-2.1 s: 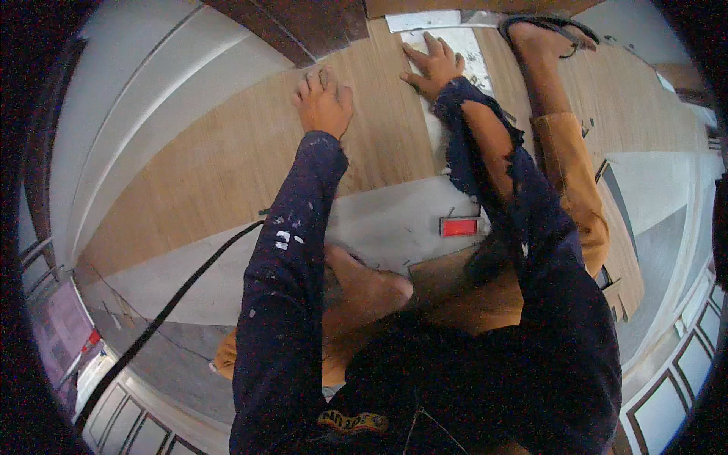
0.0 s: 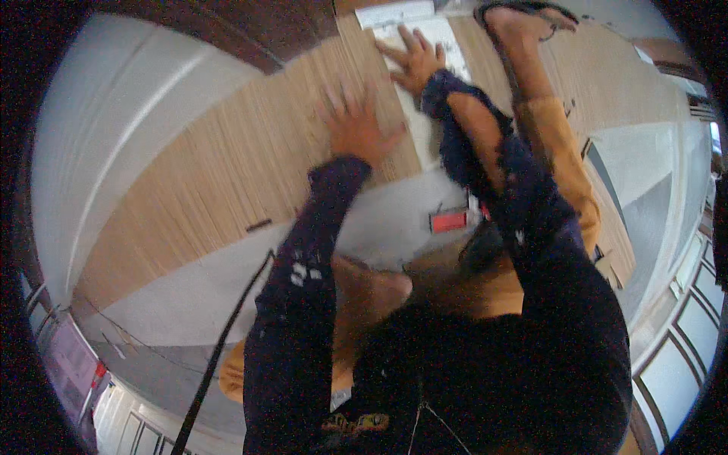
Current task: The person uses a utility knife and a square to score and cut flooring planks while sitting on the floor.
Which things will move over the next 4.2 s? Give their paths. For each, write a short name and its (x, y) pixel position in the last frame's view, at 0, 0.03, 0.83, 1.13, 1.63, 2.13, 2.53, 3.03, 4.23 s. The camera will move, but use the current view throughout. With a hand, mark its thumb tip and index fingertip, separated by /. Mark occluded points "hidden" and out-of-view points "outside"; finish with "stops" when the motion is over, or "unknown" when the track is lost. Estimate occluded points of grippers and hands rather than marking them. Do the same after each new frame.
red utility knife: (485, 212) (485, 212) (495, 184) (498, 173) (494, 165) (488, 179) (474, 222) (451, 249) (451, 249)
metal square with red handle: (469, 214) (469, 214) (469, 214) (469, 214) (469, 214) (491, 147) (422, 173) (245, 176) (246, 197)
left hand: (404, 129)/(374, 83) (406, 140)/(375, 91) (410, 171)/(378, 105) (410, 111)/(394, 85) (428, 97)/(431, 76) (461, 225)/(463, 191) (418, 215)/(399, 176) (263, 202)/(235, 181) (283, 202)/(261, 190)
right hand: (390, 75)/(378, 43) (388, 76)/(376, 45) (461, 178)/(471, 141) (472, 179)/(494, 156) (463, 176)/(495, 137) (470, 178)/(489, 150) (454, 200)/(460, 182) (425, 102)/(425, 52) (444, 140)/(446, 103)

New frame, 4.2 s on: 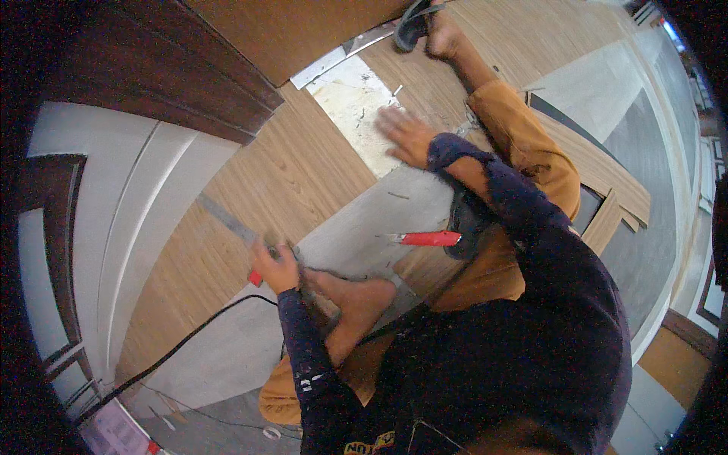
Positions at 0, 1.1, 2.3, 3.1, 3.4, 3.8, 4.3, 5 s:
left hand: (280, 244)/(260, 238) (317, 239)/(305, 226) (316, 233)/(303, 221) stops
right hand: (390, 151)/(378, 121) (390, 96)/(388, 75) (431, 165)/(413, 142) (433, 166)/(423, 152) (418, 154)/(403, 135) (410, 171)/(396, 158) (416, 188)/(403, 176) (408, 166)/(401, 158)

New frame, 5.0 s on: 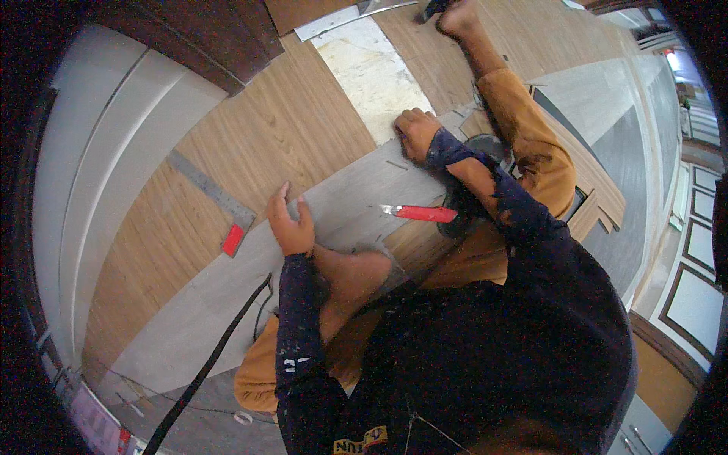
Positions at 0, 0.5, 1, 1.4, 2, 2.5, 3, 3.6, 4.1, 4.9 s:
red utility knife: (421, 213) (421, 213) (408, 211) (411, 160) (443, 187) (417, 221) (403, 223) (388, 237) (410, 238) (410, 238)
left hand: (299, 199)/(286, 185) (299, 199)/(286, 184) (303, 198)/(290, 182) (301, 200)/(288, 184) (387, 165)/(380, 135) (414, 144)/(422, 120) (423, 126)/(422, 111) (406, 135)/(411, 118) (383, 133)/(382, 108) (402, 127)/(405, 100)
right hand: (407, 137)/(400, 128) (394, 144)/(382, 139) (413, 204)/(409, 183) (420, 170)/(410, 155) (445, 192)/(437, 181) (427, 231)/(419, 219) (415, 235)/(405, 220) (393, 232)/(387, 220) (436, 126)/(430, 110) (413, 132)/(408, 121)

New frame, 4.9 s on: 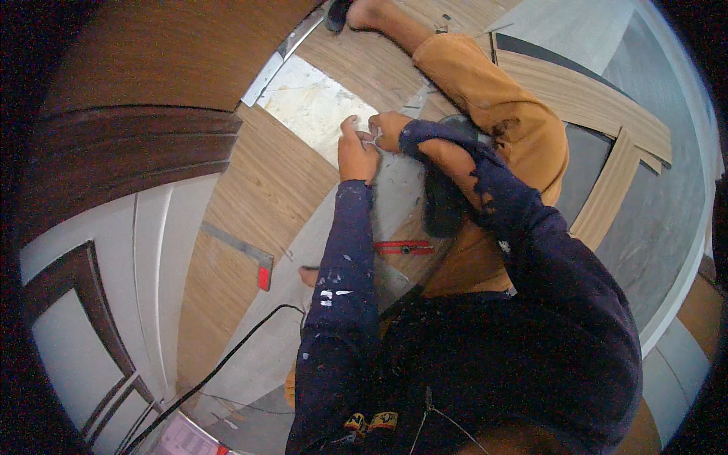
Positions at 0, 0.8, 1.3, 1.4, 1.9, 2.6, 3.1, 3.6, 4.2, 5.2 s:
left hand: (365, 142)/(355, 116) (277, 225)/(262, 214) (314, 220)/(305, 204) (328, 213)/(320, 192) (371, 173)/(360, 147) (338, 100)/(330, 85) (334, 86)/(330, 85) (320, 84)/(318, 82) (267, 93)/(258, 93) (253, 203)/(250, 190)
right hand: (382, 141)/(375, 130) (376, 131)/(376, 129) (406, 88)/(393, 76) (393, 119)/(381, 109) (380, 133)/(383, 130) (409, 69)/(410, 58) (414, 48)/(411, 40) (438, 31)/(434, 22) (432, 38)/(427, 28) (534, 29)/(536, 21)

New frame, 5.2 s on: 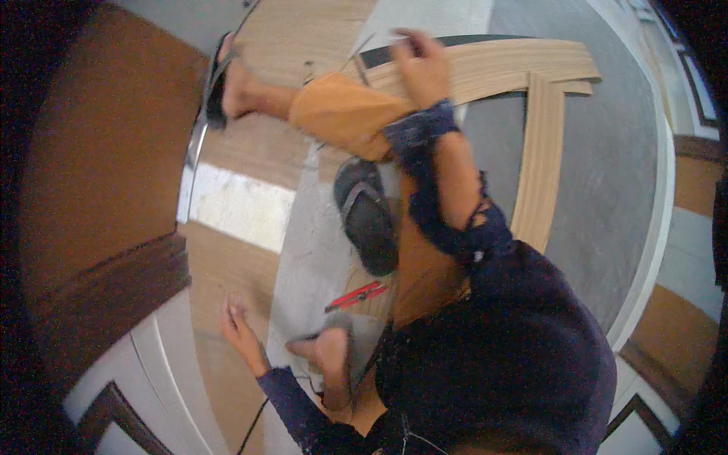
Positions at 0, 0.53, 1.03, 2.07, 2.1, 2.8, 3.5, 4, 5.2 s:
short wood-look plank piece: hidden (407, 206) (407, 211) (601, 219) (619, 218) (276, 191) (266, 208) (264, 206) hidden
left hand: (234, 310)/(228, 299) (246, 407)/(240, 400) (326, 350)/(314, 334) (359, 265)/(355, 254) (357, 266)/(351, 257) (309, 257)/(298, 240) (320, 256)/(298, 252) (321, 256)/(301, 249) (295, 267)/(291, 262)
right hand: (395, 44)/(395, 33) (504, 173)/(538, 168) (417, 218)/(403, 184) (653, 235)/(665, 233) (660, 237)/(672, 236) (332, 216)/(342, 219) (305, 229)/(310, 223) (304, 229)/(311, 221) (391, 144)/(386, 127)

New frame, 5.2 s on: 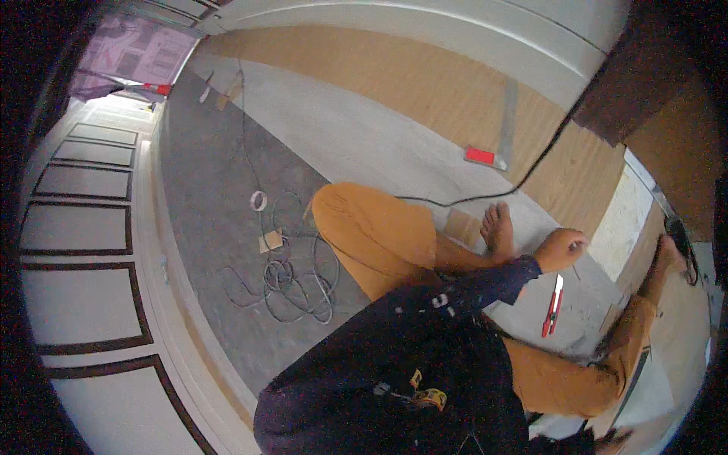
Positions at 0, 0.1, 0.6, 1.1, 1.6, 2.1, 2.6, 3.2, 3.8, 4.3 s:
long wood-look plank: (528, 444) (528, 444) (528, 444) (528, 444) (528, 444) (527, 450) outside (602, 290) (595, 248) (597, 251)
left hand: (582, 249)/(583, 245) (589, 234)/(591, 231) (575, 218)/(584, 214) (549, 186)/(552, 184) (536, 206)/(539, 200) (538, 244)/(549, 217) (550, 253)/(566, 228) (541, 244)/(553, 225) (530, 288)/(562, 246) (528, 301)/(563, 262)
right hand: (628, 362)/(629, 355) (618, 367)/(619, 361) (542, 450)/(541, 453) outside (505, 449)/outside outside outside (606, 327)/(621, 315) (595, 282)/(605, 276) (593, 278)/(604, 269)

